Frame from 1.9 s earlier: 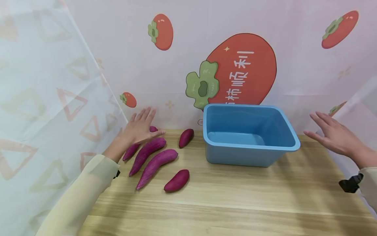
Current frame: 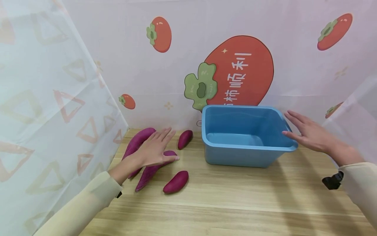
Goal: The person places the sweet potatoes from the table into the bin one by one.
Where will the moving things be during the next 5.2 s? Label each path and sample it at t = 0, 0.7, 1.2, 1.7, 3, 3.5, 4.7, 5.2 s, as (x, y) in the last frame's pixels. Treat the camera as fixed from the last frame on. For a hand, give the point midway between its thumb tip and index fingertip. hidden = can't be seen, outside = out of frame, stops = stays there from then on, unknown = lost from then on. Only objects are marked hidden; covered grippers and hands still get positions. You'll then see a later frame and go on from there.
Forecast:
short dark red sweet potato: (176, 182) (176, 182) (176, 182) (176, 182) (176, 182) (178, 182) (178, 179) (178, 173)
left hand: (176, 144) (181, 157) (184, 165) (186, 173) (186, 184) (186, 184) (184, 178) (184, 172)
right hand: (287, 124) (282, 126) (281, 122) stops

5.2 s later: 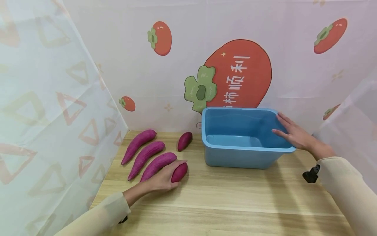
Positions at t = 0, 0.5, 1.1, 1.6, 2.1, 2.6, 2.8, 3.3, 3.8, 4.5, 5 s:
short dark red sweet potato: (178, 174) (178, 165) (177, 153) (178, 143) (179, 134) (181, 125) (182, 123) (187, 119) (193, 116) (202, 113) (209, 112)
left hand: (184, 173) (182, 164) (181, 151) (182, 142) (184, 133) (187, 125) (188, 122) (193, 118) (199, 115) (208, 113) (215, 113)

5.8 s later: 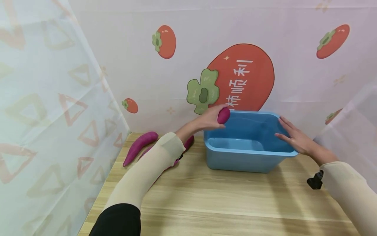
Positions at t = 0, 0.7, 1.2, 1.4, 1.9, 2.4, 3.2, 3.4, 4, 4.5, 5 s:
short dark red sweet potato: (223, 116) (228, 119) (261, 147) stops
left hand: (228, 117) (233, 120) (234, 120) (234, 118) (229, 116) (225, 115) (219, 115) (218, 115) (211, 116) (204, 118) (202, 123)

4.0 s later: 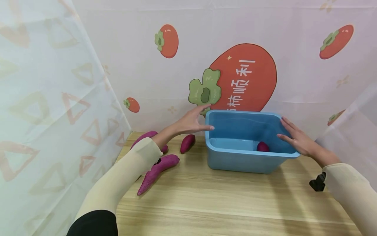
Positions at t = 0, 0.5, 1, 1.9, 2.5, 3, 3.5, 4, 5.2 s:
left hand: (213, 116) (206, 118) (204, 122) (197, 129) (192, 133) (188, 136) (183, 142) (180, 148) (175, 159)

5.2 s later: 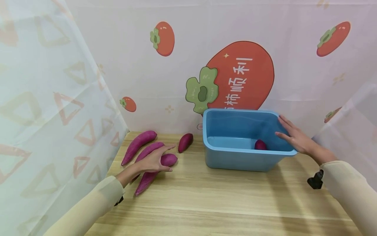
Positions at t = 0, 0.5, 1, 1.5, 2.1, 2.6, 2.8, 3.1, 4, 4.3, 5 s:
long purple sweet potato: (153, 170) (153, 170) (153, 170) (153, 170) (154, 169) (154, 169) (154, 169) (154, 169) (156, 164) (157, 161) (159, 156)
left hand: (173, 158) (172, 161) (171, 163) (170, 162) (169, 163) (168, 162) (168, 162) (168, 162) (171, 157) (172, 154) (174, 149)

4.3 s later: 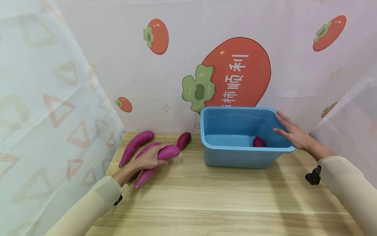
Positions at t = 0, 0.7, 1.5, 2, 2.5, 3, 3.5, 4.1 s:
long purple sweet potato: (155, 162) (156, 157) (157, 151) (160, 146) (160, 143) (163, 139) (168, 135) (175, 129)
left hand: (170, 154) (171, 149) (175, 142) (177, 138) (178, 135) (181, 131) (186, 128) (193, 122)

